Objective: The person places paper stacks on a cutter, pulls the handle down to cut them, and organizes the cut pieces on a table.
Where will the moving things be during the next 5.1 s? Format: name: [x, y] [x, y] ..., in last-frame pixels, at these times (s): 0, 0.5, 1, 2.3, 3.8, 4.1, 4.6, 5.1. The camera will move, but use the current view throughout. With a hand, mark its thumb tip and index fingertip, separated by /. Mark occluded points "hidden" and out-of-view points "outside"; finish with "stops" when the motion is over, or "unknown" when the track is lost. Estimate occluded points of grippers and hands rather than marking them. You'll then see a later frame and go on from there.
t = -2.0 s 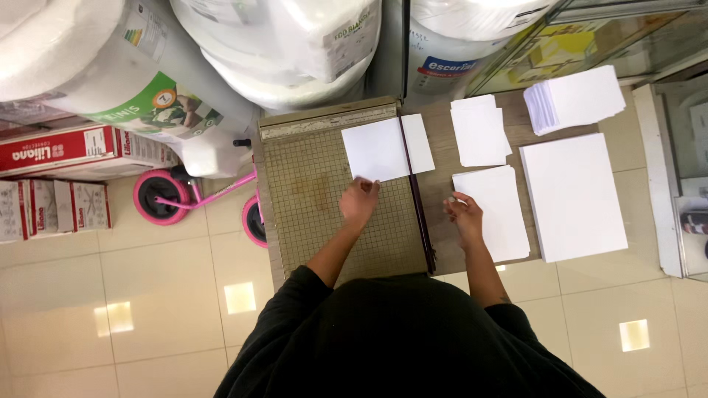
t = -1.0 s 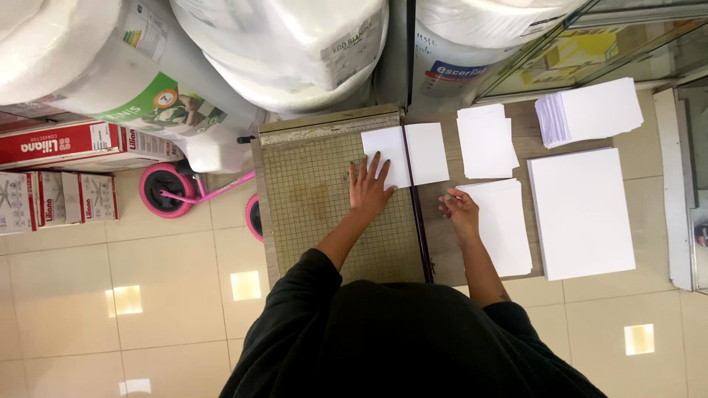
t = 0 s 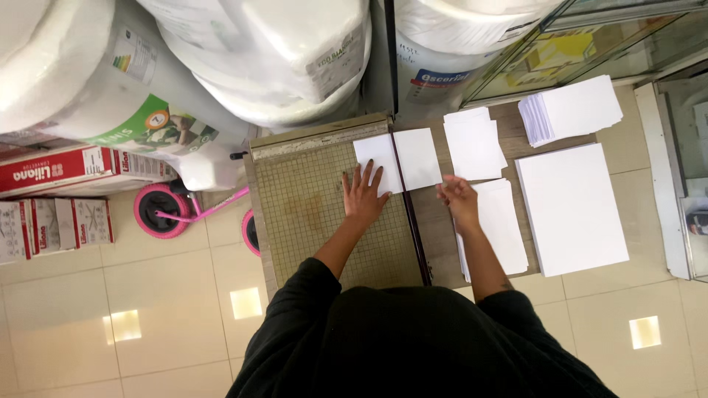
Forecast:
black paper cutter blade arm: [392, 53] [392, 53] outside [423, 235] [396, 35] [393, 27] stops
white paper sheets: [397, 161] [400, 162] [393, 158] [400, 163] [381, 163] [387, 166] [417, 149] [414, 148]
left hand: [389, 193]/[381, 168] [391, 193]/[383, 165] [384, 188]/[375, 161] [387, 218]/[381, 168] [389, 216]/[384, 165] [385, 221]/[390, 167] [436, 182]/[409, 151] [440, 187]/[409, 163]
right hand: [444, 186]/[444, 178] outside outside [443, 358]/[453, 350] outside [402, 135]/[422, 118] [433, 160]/[442, 149] [422, 156]/[433, 151]

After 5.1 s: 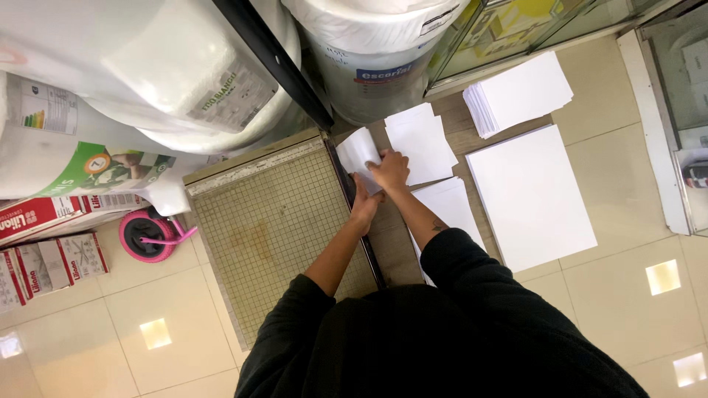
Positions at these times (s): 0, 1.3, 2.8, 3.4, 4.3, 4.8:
white paper sheets: [360, 156] [407, 140] [410, 134] stops
small cut white paper piece: [363, 157] [409, 139] hidden hidden hidden hidden
white paper sheets: [447, 212] [447, 212] [447, 212] [447, 236] [468, 255] [445, 246]
left hand: [386, 197]/[355, 173] [402, 153]/[368, 141] [400, 173]/[396, 143] [442, 290]/[436, 242] [426, 269]/[424, 230] [393, 218]/[392, 215]
right hand: [369, 163]/[382, 155] [424, 142]/[437, 126] [463, 194]/[474, 179] [461, 254]/[487, 241] [492, 261]/[497, 256] [481, 244]/[484, 236]

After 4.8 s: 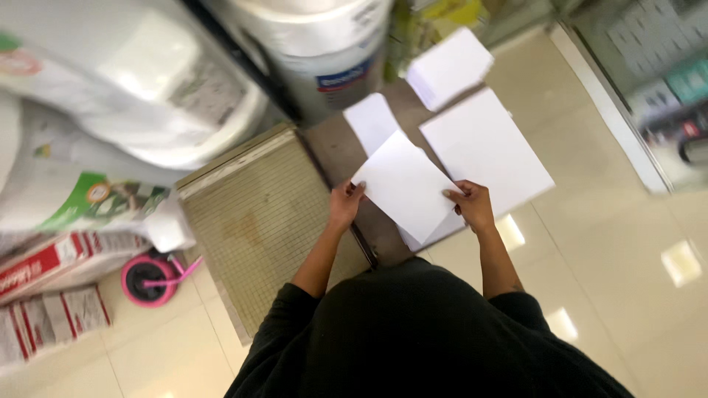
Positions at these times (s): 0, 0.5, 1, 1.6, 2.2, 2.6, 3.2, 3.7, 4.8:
black paper cutter blade arm: [243, 59] [243, 59] [243, 59] [243, 59] [243, 59] [243, 59] [243, 59] [243, 59] [189, 97]
white paper sheets: [406, 186] [294, 191] [253, 205] [308, 168] [300, 159] [300, 157] [295, 159] [284, 159] [288, 164]
left hand: [363, 183]/[363, 183] [282, 228]/[282, 225] [247, 243]/[245, 242] [263, 205]/[252, 194] [280, 195]/[268, 170] [281, 193]/[268, 169] [282, 192]/[269, 166] [270, 190]/[257, 165] [273, 193]/[258, 166]
right hand: [445, 192]/[447, 185] [347, 194]/[347, 180] [316, 199]/[315, 191] [340, 164]/[344, 153] [338, 151]/[343, 142] [341, 151]/[346, 140] [347, 145]/[353, 133] [317, 93]/[317, 75] [136, 83]/[137, 69]

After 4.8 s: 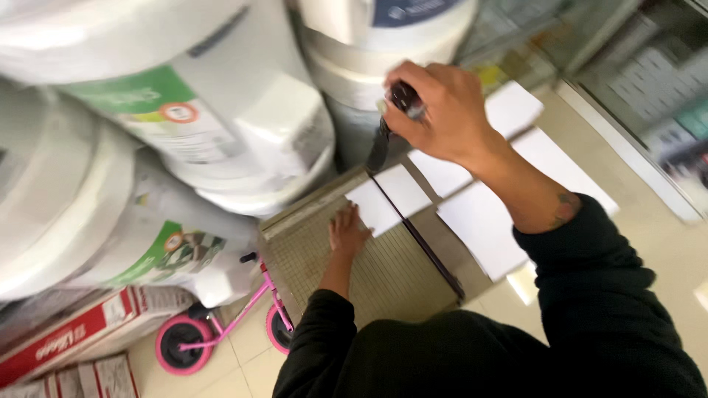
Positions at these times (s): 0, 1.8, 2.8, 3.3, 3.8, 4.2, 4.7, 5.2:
black paper cutter blade arm: [387, 124] hidden [335, 126] stops
white paper sheets: [387, 200] [370, 215] [401, 207] [391, 200] [385, 198] [422, 183] [425, 179] [430, 173]
small cut white paper piece: hidden [400, 191] [400, 191] [395, 191] [387, 188] [424, 174] [429, 169] hidden
left hand: [373, 229]/[354, 204] [368, 237]/[352, 213] [400, 220]/[383, 197] [419, 205]/[391, 206] [414, 193]/[390, 198] [413, 190]/[397, 190] [413, 179]/[410, 183] [422, 195]/[419, 199]

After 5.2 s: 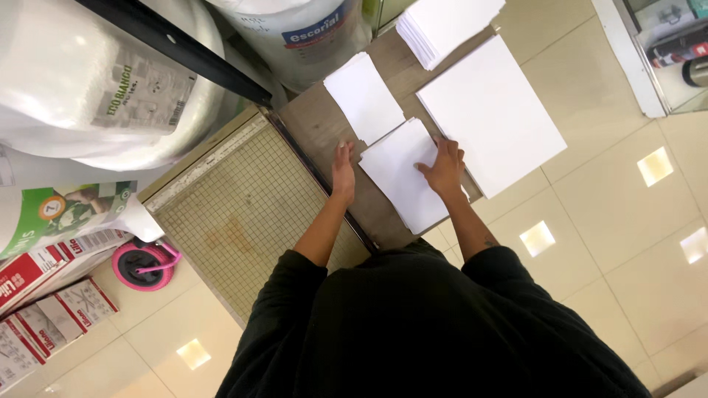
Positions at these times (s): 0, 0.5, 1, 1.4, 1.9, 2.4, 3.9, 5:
white paper sheets: [407, 174] [407, 174] [407, 174] [407, 174] [407, 174] [407, 174] [428, 186] [448, 203]
left hand: [344, 143]/[346, 141] [381, 168]/[370, 158] [385, 177]/[373, 163] [397, 216]/[399, 189] [395, 233]/[404, 203] [399, 220]/[402, 187] [428, 189]/[434, 158] [422, 191]/[414, 160]
right hand: [417, 167]/[434, 138] [430, 198]/[460, 173] [436, 198]/[462, 180] [436, 196]/[455, 176] [422, 208]/[447, 182] [430, 208]/[457, 175] [465, 221]/[468, 222] [474, 231]/[481, 228]

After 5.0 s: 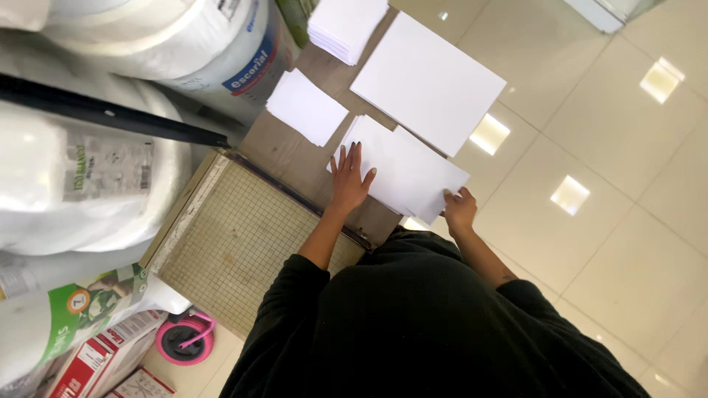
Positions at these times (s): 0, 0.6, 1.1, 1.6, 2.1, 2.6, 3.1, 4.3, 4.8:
white paper sheets: [420, 176] [339, 195] [222, 275] [217, 250] [231, 206] [235, 184] [235, 182] stops
left hand: [376, 168]/[360, 143] [297, 205]/[298, 200] [225, 295]/[223, 288] [230, 281]/[220, 270] [235, 241]/[223, 233] [247, 224]/[219, 207] [248, 220]/[220, 201] stops
right hand: [446, 190]/[454, 186] [385, 178]/[390, 178] [276, 237]/[276, 222] [299, 230]/[301, 218] [286, 181]/[293, 167] [293, 165]/[296, 156] [290, 160]/[296, 152] unknown

